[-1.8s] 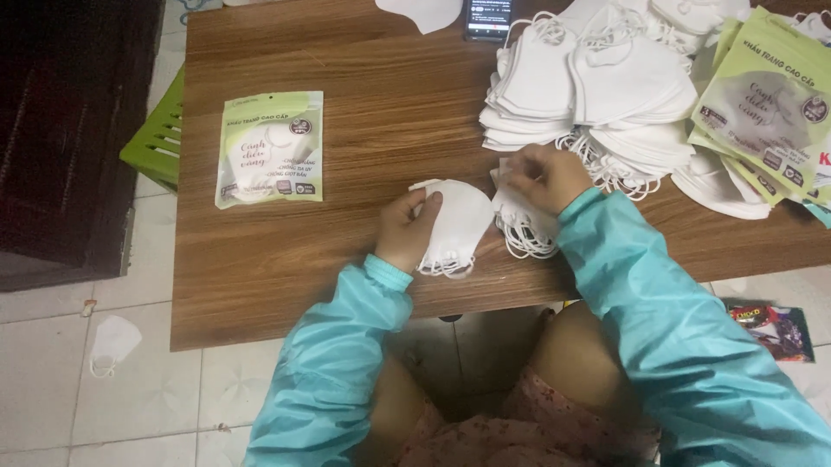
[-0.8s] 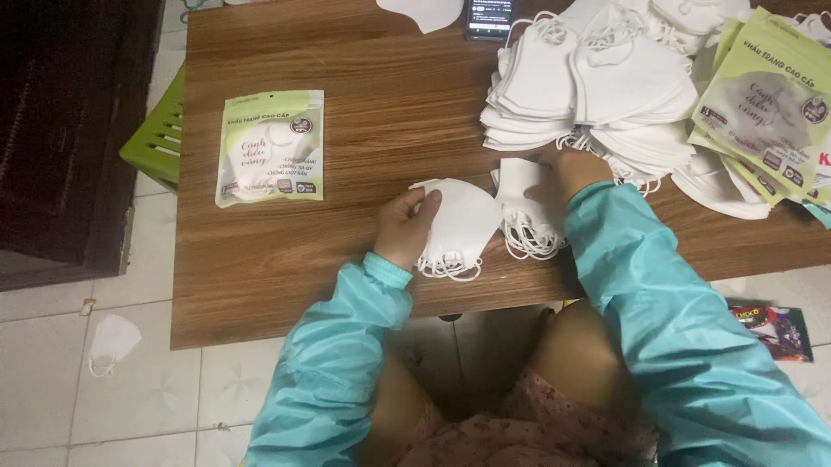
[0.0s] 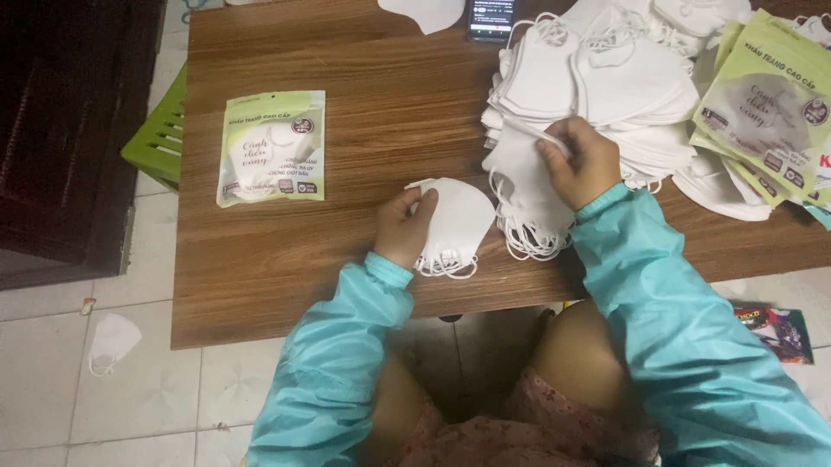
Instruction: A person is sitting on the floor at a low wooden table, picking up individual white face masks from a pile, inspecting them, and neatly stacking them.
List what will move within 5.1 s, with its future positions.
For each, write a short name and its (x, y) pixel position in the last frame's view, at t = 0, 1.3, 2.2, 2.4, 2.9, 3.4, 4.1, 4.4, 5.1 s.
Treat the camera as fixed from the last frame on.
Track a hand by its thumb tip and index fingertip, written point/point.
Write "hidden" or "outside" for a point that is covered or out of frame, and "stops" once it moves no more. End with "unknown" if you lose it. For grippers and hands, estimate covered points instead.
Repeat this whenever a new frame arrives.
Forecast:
white face mask: (526, 166) (474, 229) hidden hidden hidden hidden hidden hidden hidden
white face mask: hidden (552, 178) (523, 189) (524, 190) (526, 181) (510, 196) (475, 229) (473, 229) hidden
white face mask: hidden hidden hidden hidden hidden hidden (553, 180) (553, 180) (527, 193)
left hand: (429, 193)/(435, 195) (441, 193)/(443, 195) (435, 195)/(440, 197) (436, 195)/(441, 199) (439, 194)/(444, 198) (432, 193)/(438, 196) (441, 192)/(446, 197) stops
right hand: (542, 145)/(548, 136) (477, 206)/(477, 198) (536, 193)/(532, 159) (534, 193)/(526, 160) (540, 163)/(540, 148) (523, 169)/(524, 161) (480, 205)/(480, 204) (475, 208)/(476, 206) (529, 194)/(531, 160)

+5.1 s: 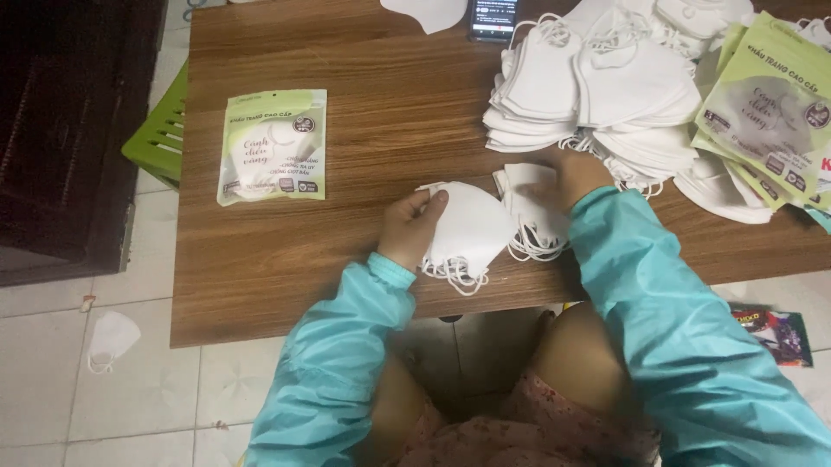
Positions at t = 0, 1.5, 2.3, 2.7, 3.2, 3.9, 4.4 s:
stack of white face masks: (464, 230) (458, 231) (447, 231) (458, 233) (458, 219) (408, 183) (405, 181)
white face mask: (527, 193) (531, 192) (486, 225) (476, 229) hidden hidden hidden
left hand: (441, 195)/(445, 198) (437, 197)/(436, 201) (440, 192)/(446, 195) (448, 196)/(451, 197) (437, 195)/(435, 182) (384, 173)/(383, 157) (379, 173)/(377, 160)
right hand: (530, 194)/(531, 160) (543, 168)/(542, 154) (486, 201)/(484, 197) (476, 204)/(476, 201) (460, 217)/(466, 183) (453, 204)/(462, 185) (430, 237)/(449, 216)

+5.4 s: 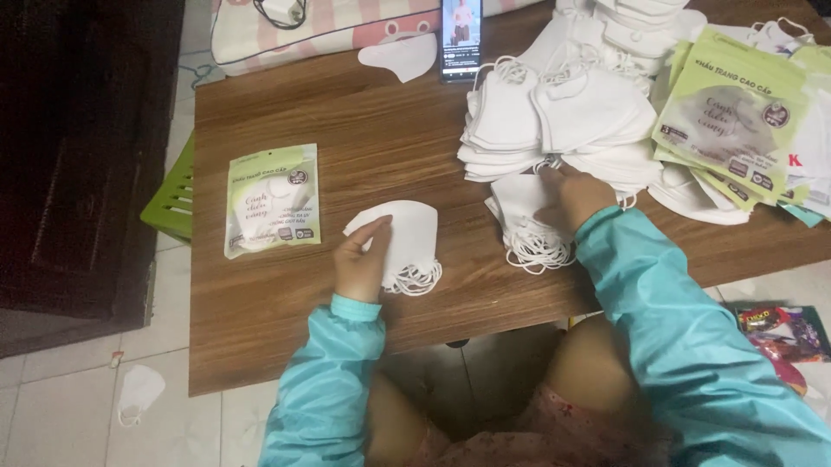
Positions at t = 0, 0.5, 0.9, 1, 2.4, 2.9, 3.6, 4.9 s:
stack of white face masks: (404, 240) (421, 241) (433, 251) (435, 254) (435, 247) (444, 253) (449, 249) (436, 247)
white face mask: (523, 202) (524, 198) (465, 245) (457, 250) hidden hidden hidden hidden
white face mask: hidden hidden (535, 195) (535, 195) (489, 228) (463, 251) hidden hidden
white face mask: hidden hidden hidden hidden hidden (547, 195) (516, 206) (492, 245)
left hand: (388, 229)/(388, 217) (408, 226)/(411, 217) (441, 232)/(429, 228) (435, 230)/(432, 229) (427, 221)/(431, 226) (432, 224)/(437, 229) (425, 223)/(431, 227) (418, 217)/(428, 228)
right hand: (540, 217)/(540, 174) (535, 185)/(537, 169) (477, 231)/(473, 225) (464, 239)/(461, 232) (490, 199)/(483, 194) (461, 226)/(460, 221) (525, 206)/(523, 173) (490, 207)/(491, 202)

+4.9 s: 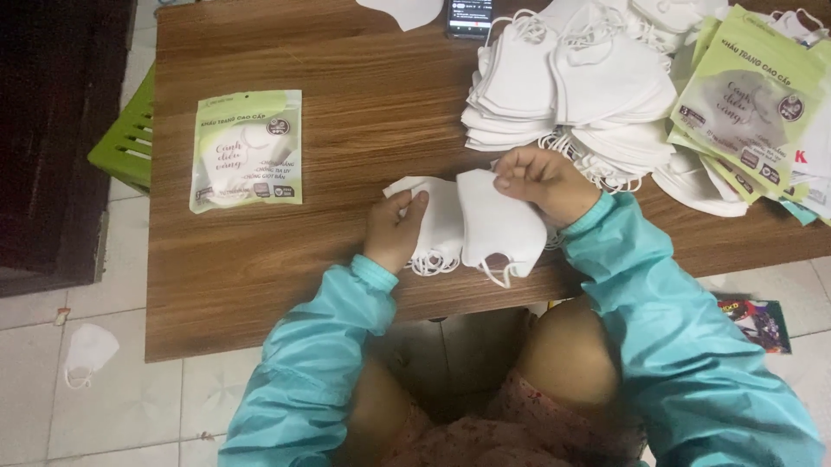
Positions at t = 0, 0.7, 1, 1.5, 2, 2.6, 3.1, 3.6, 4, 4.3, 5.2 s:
stack of white face masks: (438, 222) (448, 230) (449, 231) (449, 224) (446, 224) (435, 223) (448, 230) stops
white face mask: (500, 223) (468, 230) (464, 231) hidden hidden hidden hidden hidden hidden hidden hidden
white face mask: hidden (552, 175) (552, 175) (520, 187) (515, 185) (494, 209) (468, 229) (467, 232) hidden hidden hidden
white face mask: hidden hidden hidden hidden hidden hidden (549, 174) (549, 174) (517, 187) (516, 189) (520, 183)
left hand: (421, 188)/(430, 201) (440, 200)/(445, 204) (440, 203)/(442, 206) (428, 199)/(427, 199) (422, 194)/(425, 199) (423, 193)/(421, 195) (431, 193)/(433, 199) (436, 201)/(443, 206) (432, 197)/(438, 206) stops
right hand: (500, 182)/(501, 177) (471, 200)/(470, 195) (470, 200)/(469, 196) (529, 189)/(526, 151) (527, 162)/(522, 151) (504, 173)/(496, 167) (473, 195)/(469, 194) (470, 198)/(465, 196) (522, 174)/(519, 153) (524, 189)/(522, 153) (532, 160)/(531, 145)

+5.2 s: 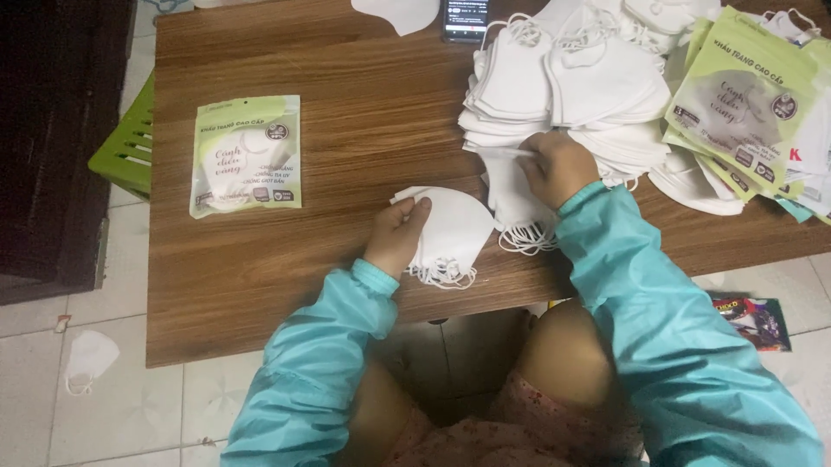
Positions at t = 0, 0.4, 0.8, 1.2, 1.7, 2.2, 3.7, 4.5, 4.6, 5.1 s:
white face mask: (515, 184) (493, 206) (468, 227) (464, 233) hidden hidden hidden hidden hidden hidden
white face mask: hidden hidden (546, 177) (546, 177) (527, 184) (513, 190) (510, 169) (476, 231) (475, 233) (468, 237)
right hand: (527, 162)/(526, 147) (504, 178)/(501, 174) (474, 202)/(474, 197) (466, 208)/(466, 202) (485, 189)/(482, 179) (511, 198)/(519, 152) (534, 139)/(529, 130) (470, 201)/(470, 200) (467, 204)/(466, 201) (463, 202)/(462, 200)

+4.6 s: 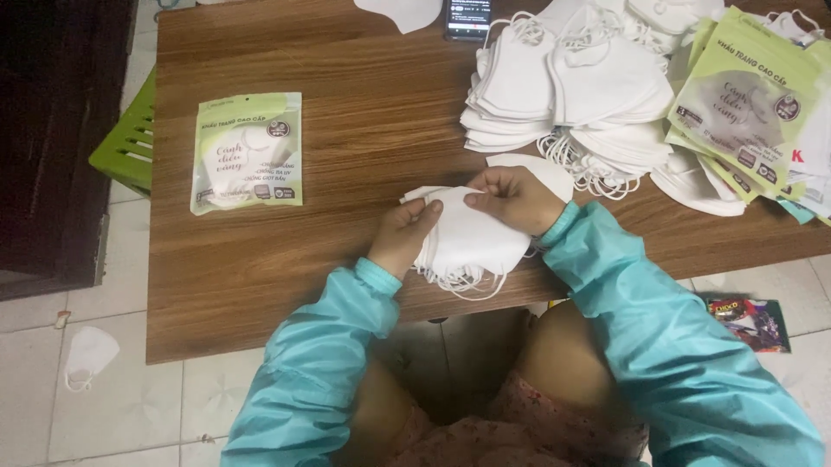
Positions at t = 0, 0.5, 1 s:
right hand: (469, 204)/(468, 200) (465, 202)/(464, 200) (514, 197)/(525, 149)

